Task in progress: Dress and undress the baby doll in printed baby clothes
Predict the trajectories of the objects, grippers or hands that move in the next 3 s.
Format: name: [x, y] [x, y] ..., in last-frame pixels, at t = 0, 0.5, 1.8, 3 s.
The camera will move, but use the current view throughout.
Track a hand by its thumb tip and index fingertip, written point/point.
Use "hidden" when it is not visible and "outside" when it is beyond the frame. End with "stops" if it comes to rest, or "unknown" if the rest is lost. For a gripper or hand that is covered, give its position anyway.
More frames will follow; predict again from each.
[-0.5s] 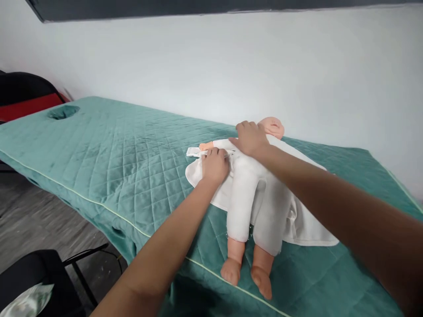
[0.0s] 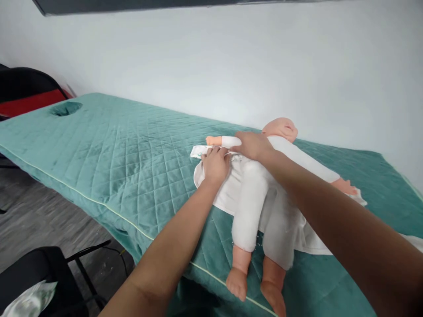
baby doll with white cloth body: [266, 178] [277, 185] [289, 182] [268, 180]
white baby shirt with printed sleeves: [230, 187] [234, 186] [236, 185] [295, 214]
left hand: [229, 154]/[228, 155] [219, 150]/[219, 152] [240, 157]/[235, 156] [275, 146]/[271, 150]
right hand: [232, 147]/[236, 142] [236, 149]/[245, 149] [341, 171]/[332, 170] [296, 178]/[290, 158]

